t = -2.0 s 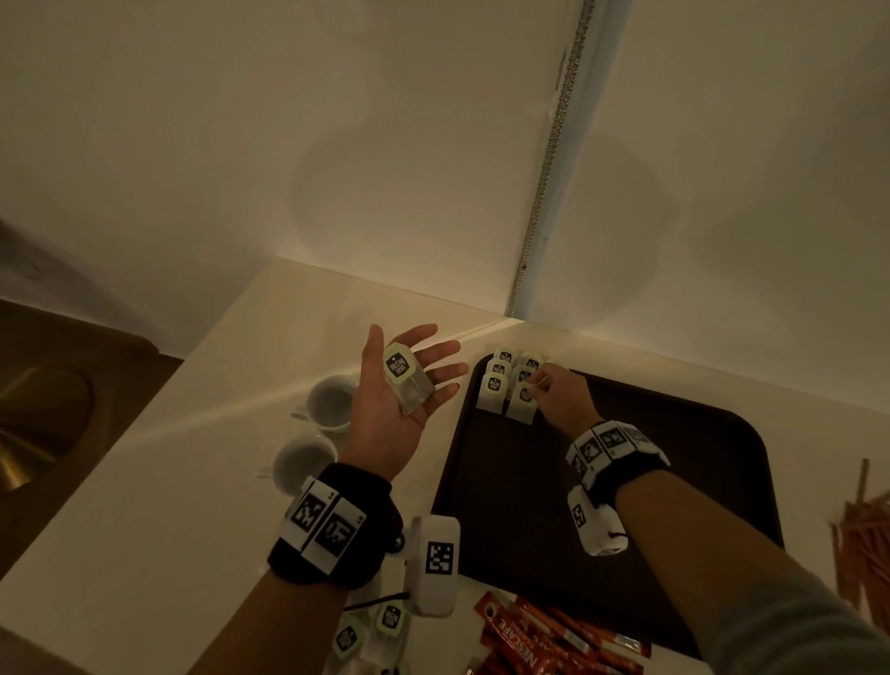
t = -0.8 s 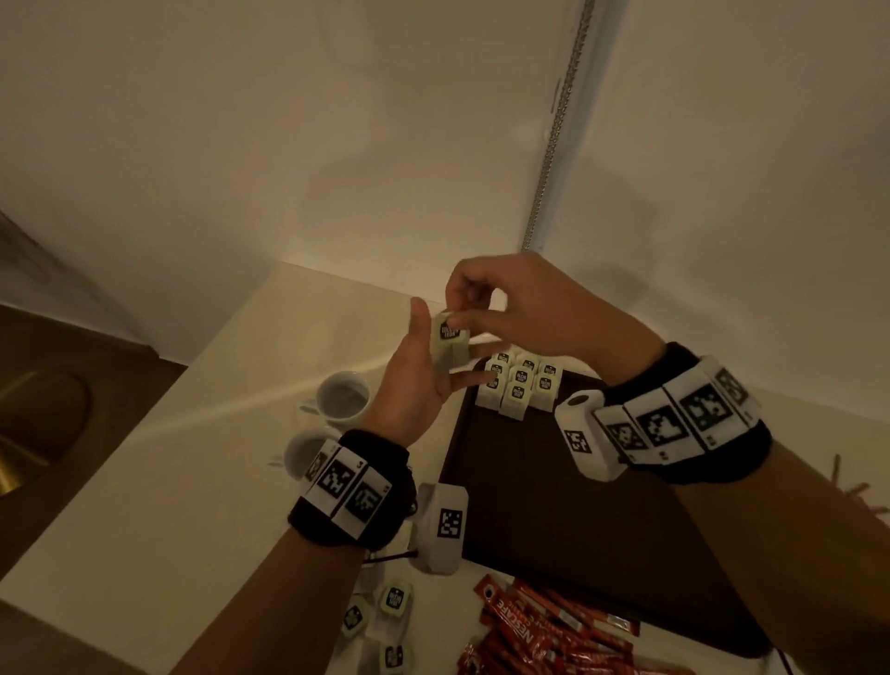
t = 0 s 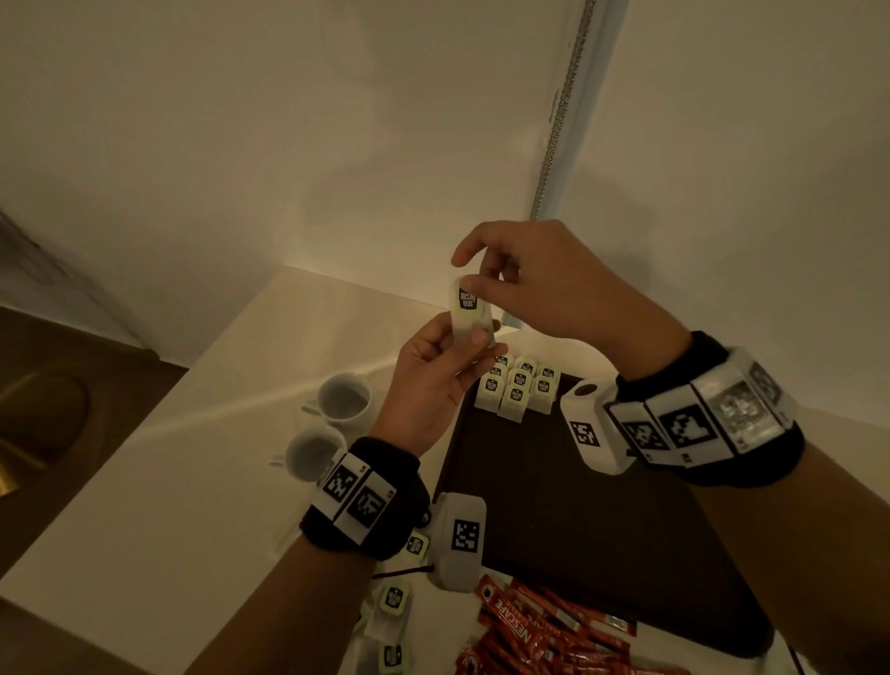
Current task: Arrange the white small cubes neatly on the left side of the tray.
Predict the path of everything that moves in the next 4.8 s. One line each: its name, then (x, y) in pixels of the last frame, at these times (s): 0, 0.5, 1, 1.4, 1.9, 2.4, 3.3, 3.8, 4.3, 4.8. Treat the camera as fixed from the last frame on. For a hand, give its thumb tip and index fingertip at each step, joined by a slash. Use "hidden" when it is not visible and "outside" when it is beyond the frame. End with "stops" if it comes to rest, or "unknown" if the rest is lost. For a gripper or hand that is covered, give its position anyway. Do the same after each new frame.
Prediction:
white tea bag with green tag: (470, 309) (464, 318) (530, 382) (540, 410) stops
white tea bag with green tag: hidden hidden hidden hidden hidden hidden (376, 448) (417, 370) (433, 361) (449, 354)
white tea bag with green tag: hidden hidden hidden hidden hidden hidden hidden (402, 418) (402, 397) (430, 399)
left hand: (479, 338)/(486, 320) (477, 336)/(486, 319) (393, 374)/(411, 369) (335, 473)/(344, 465) (280, 523)/(299, 516) (276, 530)/(295, 524) (376, 467)/(392, 440) (421, 430)/(425, 401) (427, 362)/(437, 360) (432, 356)/(462, 355)
right hand: (458, 278)/(451, 262) (452, 288)/(452, 288) (538, 369)/(533, 363) (554, 403)/(553, 399) (515, 394)/(518, 384) (366, 531)/(352, 471) (384, 467)/(369, 455) (418, 377)/(404, 361) (423, 344)/(435, 334) (427, 309)/(473, 336)

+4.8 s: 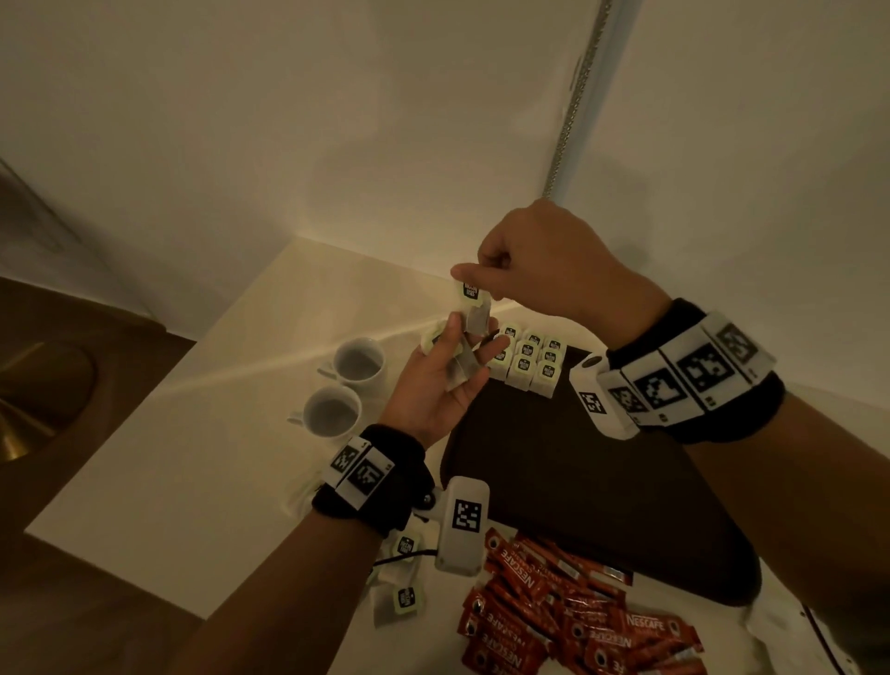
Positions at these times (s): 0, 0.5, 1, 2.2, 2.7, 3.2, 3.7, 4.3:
white tea bag with green tag: (473, 303) (485, 304) (500, 303) (511, 343) (498, 369) stops
white tea bag with green tag: (451, 351) (454, 349) (471, 352) (414, 333) (420, 330) (441, 336) (481, 262) (493, 261)
white tea bag with green tag: hidden hidden hidden hidden hidden hidden (453, 306) (477, 311)
left hand: (453, 311)/(482, 309) (463, 312)/(485, 308) (478, 317)/(504, 315) (388, 286)/(438, 301) (387, 286)/(445, 301) (405, 288)/(471, 311) (482, 286)/(489, 277) (501, 281)/(514, 276)
right hand: (452, 262)/(494, 290) (469, 291)/(475, 286) (469, 283)/(503, 289) (516, 336)/(515, 327) (504, 359)/(504, 357) (461, 297)/(462, 287) (490, 237)/(485, 228) (489, 223)/(480, 212)

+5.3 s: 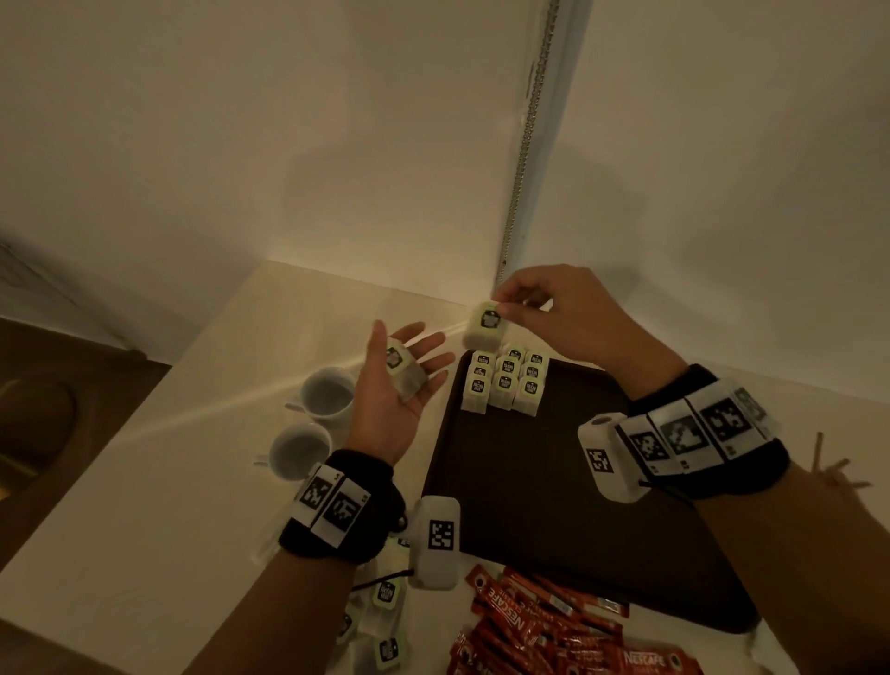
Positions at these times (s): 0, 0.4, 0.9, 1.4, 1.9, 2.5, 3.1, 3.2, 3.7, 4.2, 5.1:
white tea bag with green tag: (487, 326) (509, 421) (502, 399) stops
white tea bag with green tag: (402, 367) (385, 374) (396, 380) (436, 368) (470, 311) (476, 316) (489, 298) (505, 305) (535, 417) (528, 408) (528, 410)
left hand: (381, 317)/(427, 324) (348, 328)/(413, 332) (354, 333)/(426, 342) (396, 305)/(479, 326) (494, 333)/(508, 316) (491, 329)/(502, 301) (489, 331)/(493, 308) (472, 345)/(469, 317) (350, 522)/(362, 513) (298, 575)/(317, 566) (384, 593)/(382, 550)
right hand: (499, 303)/(491, 300) (517, 406)/(515, 403) (508, 382)/(509, 385) (429, 340)/(429, 335) (446, 273)/(475, 278) (462, 272)/(461, 279) (493, 256)/(490, 262) (513, 270)/(510, 274) (548, 403)/(543, 400) (540, 395)/(539, 392) (403, 521)/(392, 512)

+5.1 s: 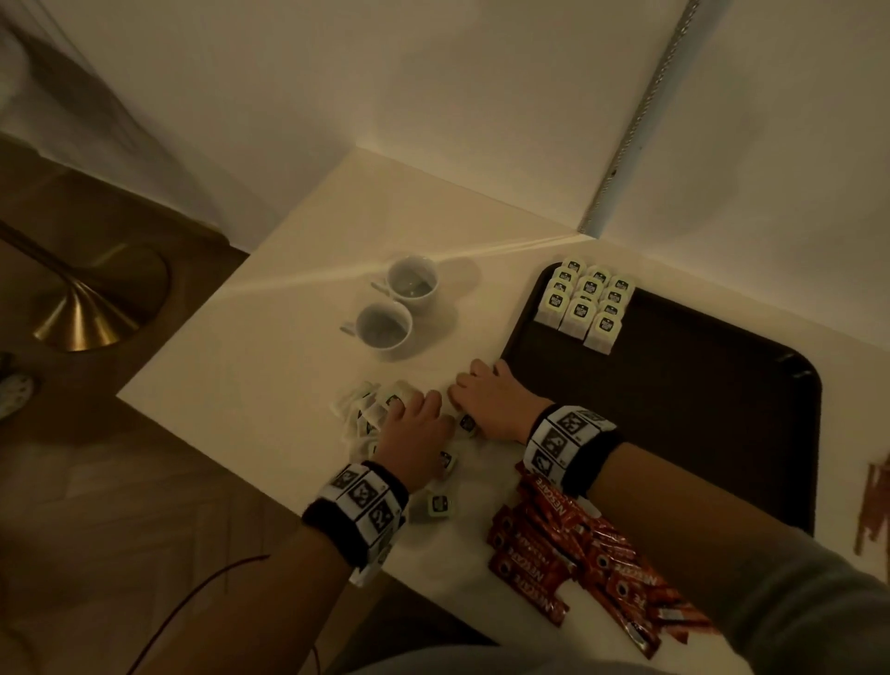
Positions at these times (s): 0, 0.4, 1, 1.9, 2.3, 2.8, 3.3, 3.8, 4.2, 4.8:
white tea bag with green tag: (469, 423) (474, 403) (454, 395) (464, 393) (500, 368) (567, 327) (632, 194) (611, 194) (586, 188) (591, 200)
white tea bag with green tag: (432, 505) (432, 505) (432, 505) (460, 443) (475, 409) (518, 334) (552, 244) (549, 237) (532, 242) (531, 259)
left hand: (443, 459)/(445, 425) (452, 435)/(439, 428) (450, 358)/(475, 362) (445, 501)/(443, 473) (488, 381)/(512, 383) (544, 320)/(545, 315) (601, 254)/(603, 206) (591, 222)/(608, 219) (575, 231)/(587, 235) (568, 242)/(580, 242)
right hand: (469, 403)/(458, 395) (478, 401)/(475, 388) (456, 385)/(457, 361) (460, 402)/(470, 395) (499, 373)/(501, 355) (558, 316)/(545, 296) (639, 167)/(639, 137) (614, 165)/(606, 149) (593, 166)/(590, 153) (586, 175)/(597, 172)

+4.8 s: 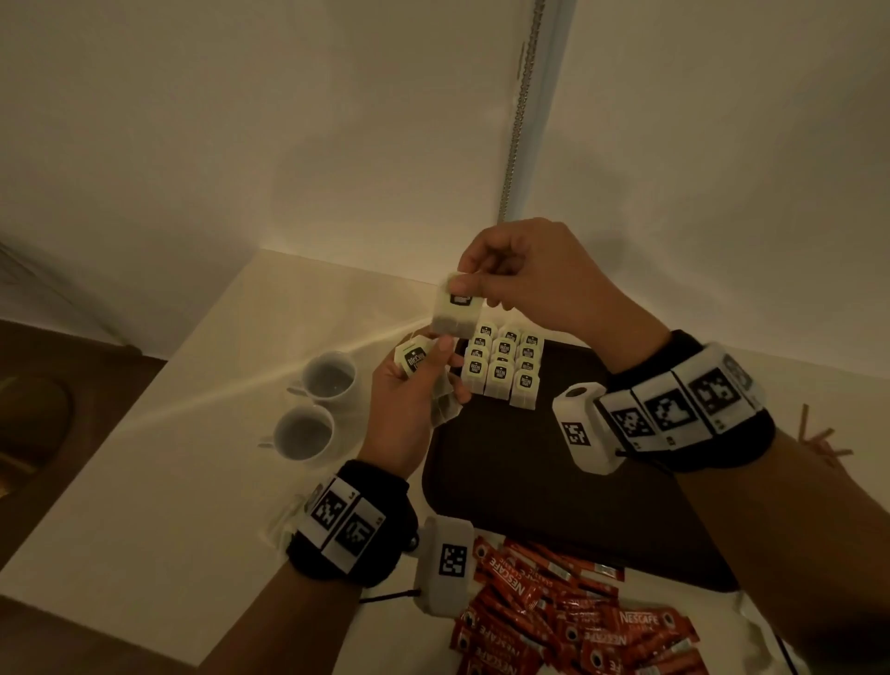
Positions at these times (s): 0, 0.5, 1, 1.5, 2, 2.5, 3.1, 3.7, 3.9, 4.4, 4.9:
white tea bag with green tag: (458, 305) (475, 402) (470, 388) stops
white tea bag with green tag: (419, 363) (377, 373) (381, 372) (410, 333) (411, 282) (423, 290) (474, 327) (497, 395) stops
white tea bag with green tag: hidden (391, 410) (392, 407) (409, 376) (418, 361) (425, 365) (384, 367) (368, 381) (373, 382) (393, 379) (416, 320)
left hand: (451, 338)/(461, 338) (345, 336)/(402, 346) (342, 338)/(405, 346) (389, 307)/(433, 319) (438, 305)/(448, 297) (444, 310)/(454, 298) (350, 302)/(393, 295) (326, 326)/(380, 320) (326, 327)/(384, 323) (341, 310)/(399, 313) (400, 259)/(413, 242)
right hand: (449, 282)/(459, 277) (482, 391)/(483, 384) (477, 374)/(480, 371) (409, 319)/(409, 316) (395, 251)/(431, 269) (406, 252)/(410, 261) (484, 309)/(477, 305) (511, 380)/(511, 381) (509, 381)/(508, 383) (465, 330)/(469, 330) (410, 298)/(411, 290)

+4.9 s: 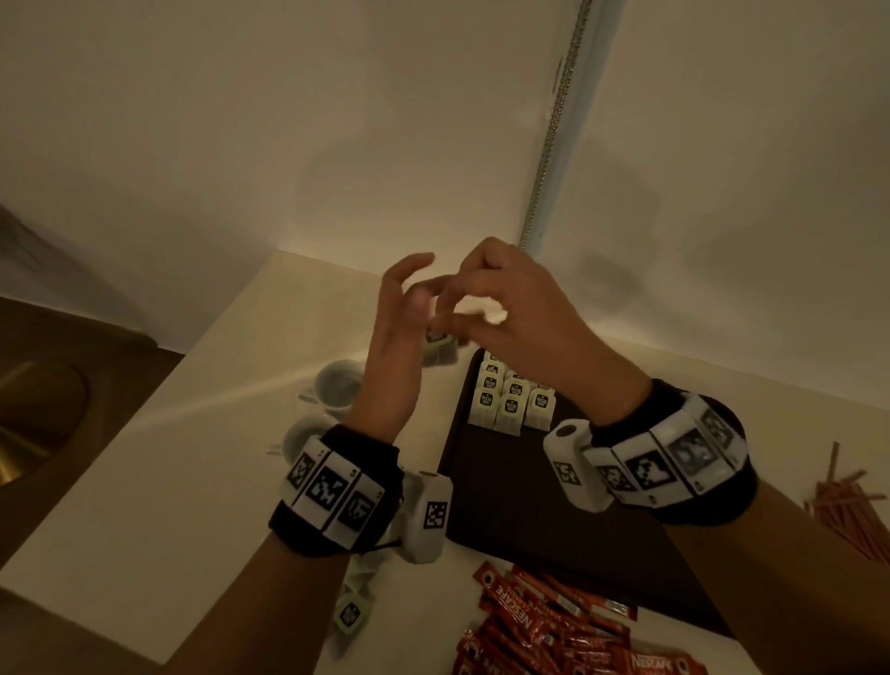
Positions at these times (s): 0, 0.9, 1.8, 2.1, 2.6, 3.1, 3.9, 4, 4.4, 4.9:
white tea bag with green tag: (439, 345) (468, 303) (478, 303) (521, 354) (540, 428) (536, 423) (536, 438) stops
white tea bag with green tag: hidden hidden hidden hidden (369, 550) (369, 550) (369, 550) (369, 550) (370, 563) (408, 535)
left hand: (425, 279)/(438, 260) (479, 310)/(499, 294) (502, 333)/(516, 310) (470, 397)/(463, 354) (333, 516)/(347, 507) (301, 541)/(311, 534) (381, 558)/(361, 520) (388, 572)/(362, 520) (366, 585)/(356, 540) (439, 560)/(440, 542)
right hand: (433, 319)/(434, 310) (444, 270)/(450, 280) (464, 258)/(476, 261) (523, 330)/(527, 329) (552, 415)/(551, 411) (542, 397)/(548, 393) (478, 570)/(470, 570) (479, 569)/(471, 569) (484, 575)/(476, 573) (416, 539)/(414, 510)

